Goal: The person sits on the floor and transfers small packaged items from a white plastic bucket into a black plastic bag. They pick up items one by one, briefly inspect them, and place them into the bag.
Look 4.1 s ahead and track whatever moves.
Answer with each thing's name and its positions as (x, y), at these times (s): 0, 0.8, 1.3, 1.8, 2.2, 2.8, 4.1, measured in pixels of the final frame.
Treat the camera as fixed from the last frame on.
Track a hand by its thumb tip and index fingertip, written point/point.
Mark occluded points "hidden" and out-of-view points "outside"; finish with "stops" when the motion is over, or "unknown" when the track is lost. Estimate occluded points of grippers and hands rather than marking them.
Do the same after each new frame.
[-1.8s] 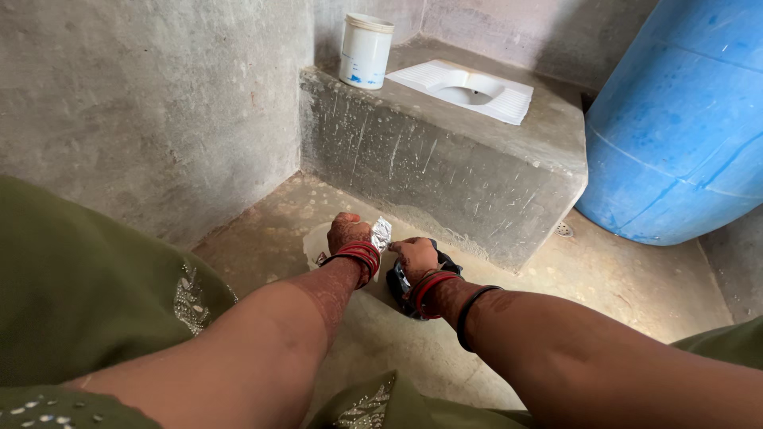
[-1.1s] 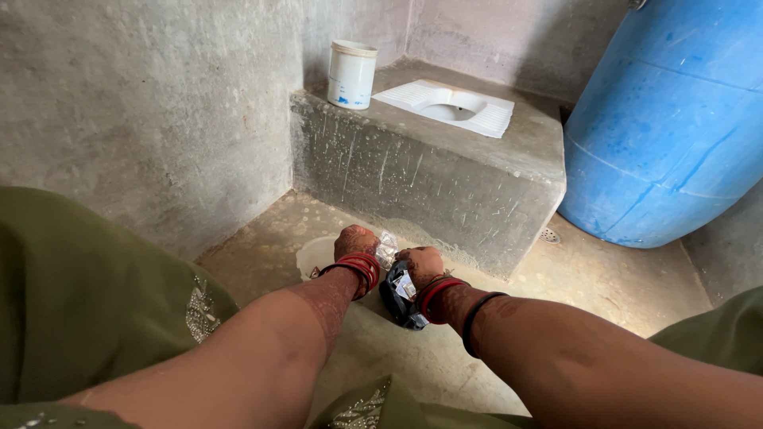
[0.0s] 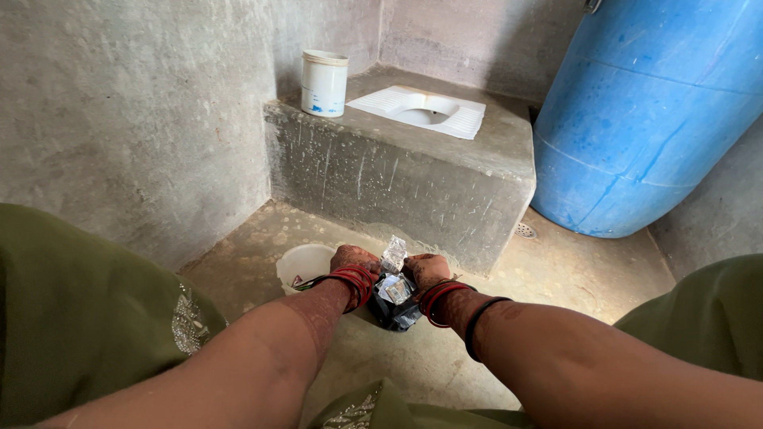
silver foil sachet: (393, 254) (405, 264) (403, 270) stops
black plastic bag: (396, 304) (396, 304) (396, 304) (396, 304) (396, 304) (396, 304) (401, 283)
left hand: (376, 263)/(376, 263) (389, 273)/(386, 270) (388, 272)/(388, 274) (391, 273)/(396, 278) (387, 287)/(385, 294) (391, 279)/(390, 283) (394, 268)/(397, 261)
right hand: (407, 259)/(407, 265) (416, 269)/(417, 278) (421, 295)/(416, 283) (422, 284)/(417, 286) (422, 280)/(414, 282) (424, 275)/(418, 275) (415, 271)/(415, 266)

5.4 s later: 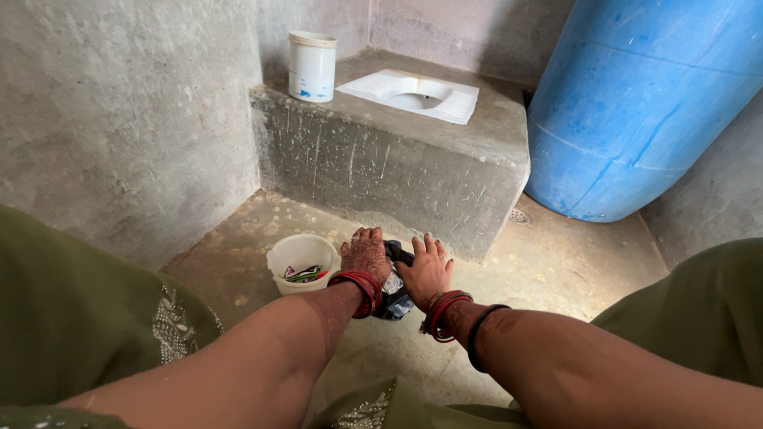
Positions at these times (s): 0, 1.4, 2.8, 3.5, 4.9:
left hand: (385, 260)/(378, 235) (376, 265)/(367, 234) (369, 259)/(359, 226) (357, 253)/(338, 220) (301, 272)/(299, 263)
right hand: (398, 264)/(416, 238) (384, 272)/(401, 243) (382, 263)/(401, 228) (368, 247)/(392, 202) (311, 287)/(314, 253)

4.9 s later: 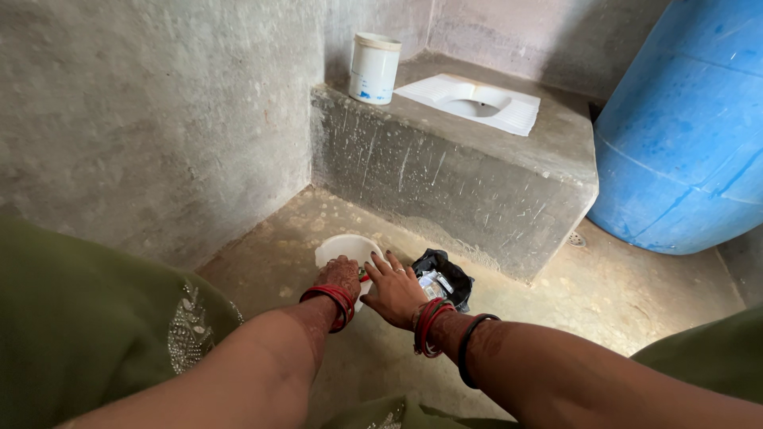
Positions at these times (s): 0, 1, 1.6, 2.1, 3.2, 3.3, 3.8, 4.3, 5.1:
left hand: (353, 280)/(351, 270) (364, 277)/(353, 268) (359, 255)/(355, 252) (369, 273)/(352, 260) (371, 273)/(352, 263) (371, 274)/(351, 260) (364, 274)/(351, 261) (356, 285)/(353, 286) (356, 255)/(363, 250)
right hand: (364, 300)/(369, 263) (372, 306)/(373, 267) (373, 305)/(376, 268) (371, 304)/(376, 267) (371, 304)/(376, 268) (371, 304)/(376, 268) (372, 304)/(375, 270) (372, 304)/(376, 270) (382, 266)/(387, 262)

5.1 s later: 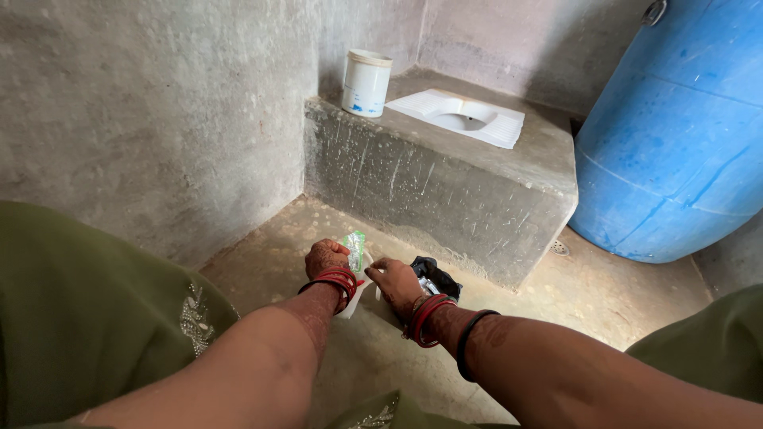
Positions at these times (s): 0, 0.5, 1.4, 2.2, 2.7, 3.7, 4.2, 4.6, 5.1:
green and silver sachet: (353, 251) (381, 250) (404, 250) (420, 260) (422, 265) (436, 282) (434, 298) (430, 302) (435, 304)
left hand: (343, 259)/(350, 254) (360, 266)/(368, 257) (388, 258)/(386, 245) (403, 265)/(403, 253) (410, 272)/(406, 260) (424, 292)/(420, 277) (427, 292)/(428, 288) (424, 299)/(421, 294) (425, 307)/(421, 309)
right hand: (368, 270)/(374, 267) (391, 264)/(391, 265) (417, 265)/(414, 262) (435, 271)/(428, 266) (441, 271)/(433, 270) (449, 289)/(444, 286) (452, 293)/(446, 288) (447, 297)/(444, 292) (447, 300)/(442, 301)

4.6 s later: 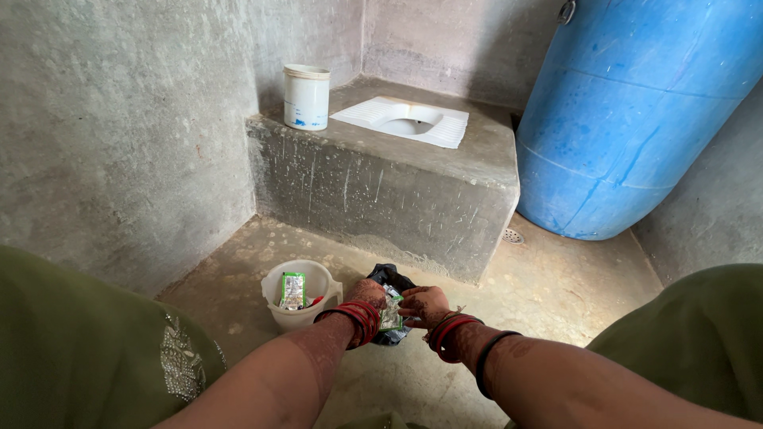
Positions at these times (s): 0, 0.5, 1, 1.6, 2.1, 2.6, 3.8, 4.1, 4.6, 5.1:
green and silver sachet: (391, 307) (396, 309) (391, 307) (393, 297) (393, 294) stops
left hand: (385, 305)/(383, 300) (388, 313)/(384, 315) (381, 324)/(379, 321) (384, 306)/(380, 301) (379, 291)/(383, 285) (387, 305)/(393, 297) (393, 307)/(400, 300) (388, 316)/(394, 313) (385, 302)/(391, 292) (382, 277)/(380, 267)
right hand: (405, 301)/(402, 296) (406, 303)/(402, 305) (403, 308)/(398, 309) (403, 299)/(398, 301) (410, 286)/(411, 288) (409, 325)/(400, 305) (416, 293)/(414, 287) (417, 294)/(414, 287) (419, 296)/(418, 290) (430, 299)/(421, 292)

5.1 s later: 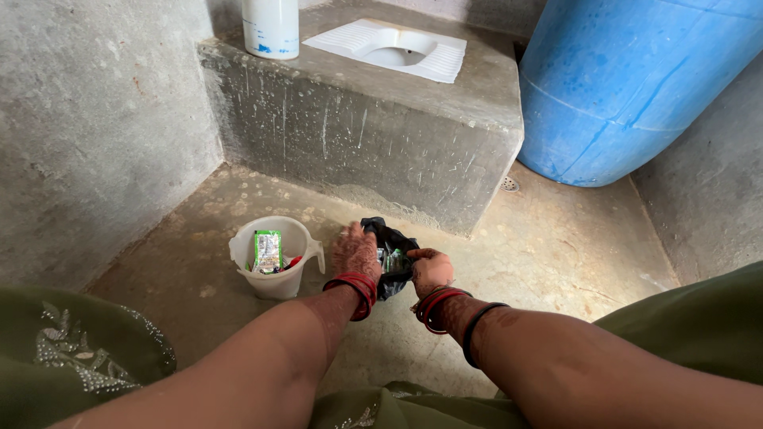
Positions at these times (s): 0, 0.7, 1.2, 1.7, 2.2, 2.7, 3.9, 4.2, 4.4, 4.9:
black plastic bag: (389, 259) (384, 258) (387, 260) (385, 259) (382, 263) (379, 260) (347, 289) stops
left hand: (366, 242)/(364, 231) (365, 260)/(367, 255) (363, 246)/(370, 242) (359, 246)/(365, 245) (355, 258)/(352, 250) (357, 256)/(355, 241) (337, 263)/(342, 232) (325, 266)/(327, 228) (317, 264)/(316, 227) (306, 260)/(285, 215)
right hand: (421, 265)/(411, 256) (417, 264)/(408, 253) (422, 261)/(404, 245) (416, 258)/(405, 234) (419, 258)/(411, 242) (410, 257)/(408, 241) (365, 257)/(380, 220) (346, 255)/(365, 217) (343, 252)/(356, 216) (309, 257)/(323, 217)

